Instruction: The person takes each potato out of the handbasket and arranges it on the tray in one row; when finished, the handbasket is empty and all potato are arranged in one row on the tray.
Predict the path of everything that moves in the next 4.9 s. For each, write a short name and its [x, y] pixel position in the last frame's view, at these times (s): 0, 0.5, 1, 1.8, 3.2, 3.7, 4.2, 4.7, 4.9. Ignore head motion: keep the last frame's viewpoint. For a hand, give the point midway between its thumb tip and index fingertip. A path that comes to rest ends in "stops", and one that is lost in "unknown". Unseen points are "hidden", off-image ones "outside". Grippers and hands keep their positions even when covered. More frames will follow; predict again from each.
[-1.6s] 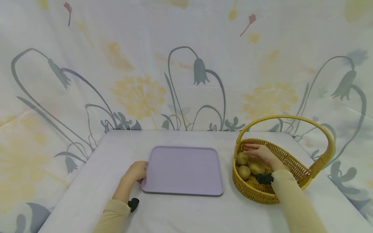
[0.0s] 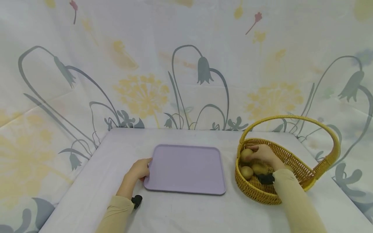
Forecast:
yellow-brown potato: [247, 155] [250, 154] [196, 155] [164, 153] stops
right hand: [246, 152] [251, 151] [198, 151] [165, 151] [217, 152] [261, 143] [259, 155] [256, 165] [257, 163]

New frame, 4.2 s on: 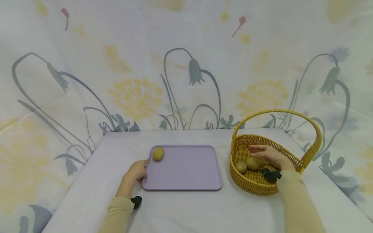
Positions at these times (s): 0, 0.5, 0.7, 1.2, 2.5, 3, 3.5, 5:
yellow-brown potato: [253, 163] [253, 163] [253, 162] [252, 150] [179, 152] [172, 154] stops
right hand: [252, 150] [249, 159] [250, 158] [250, 147] [180, 149] [172, 151] [170, 151] [250, 132]

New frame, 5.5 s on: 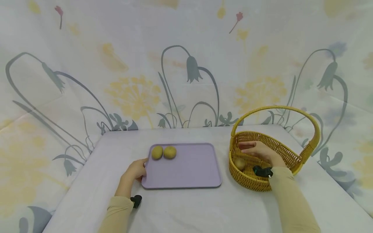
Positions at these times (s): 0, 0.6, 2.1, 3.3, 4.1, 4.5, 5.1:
yellow-brown potato: [240, 164] [240, 163] [236, 149] [183, 151] stops
right hand: [241, 147] [238, 161] [239, 148] [184, 150] [185, 152] [200, 148] [253, 140]

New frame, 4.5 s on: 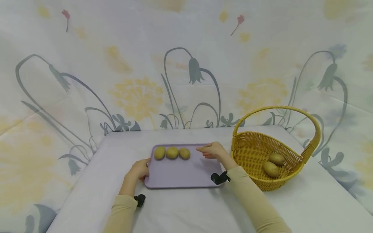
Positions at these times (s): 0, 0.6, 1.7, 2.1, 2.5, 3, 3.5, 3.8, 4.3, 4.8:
yellow-brown potato: [277, 159] [277, 159] [277, 159] [275, 158] [274, 157] [267, 146] [253, 142] [228, 145] [201, 146] [196, 151]
right hand: [202, 148] [254, 140] [280, 146] [274, 153] [272, 154] [271, 145] [257, 141] [233, 144] [203, 145] [197, 148]

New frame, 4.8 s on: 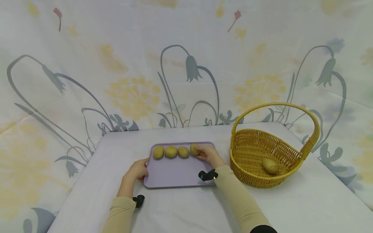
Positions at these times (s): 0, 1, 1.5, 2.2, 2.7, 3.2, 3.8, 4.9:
yellow-brown potato: [270, 166] [270, 166] [270, 166] [270, 166] [270, 166] [271, 165] [271, 165] [220, 153]
right hand: [196, 147] [199, 144] [211, 138] [267, 135] [273, 143] [266, 157] [266, 159] [221, 147]

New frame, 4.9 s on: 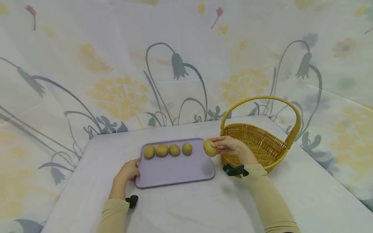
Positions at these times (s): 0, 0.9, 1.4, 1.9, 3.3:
yellow-brown potato: [210, 148] [145, 168] [145, 168] [145, 168] hidden
right hand: [210, 142] [192, 141] [196, 144] [159, 162] unknown

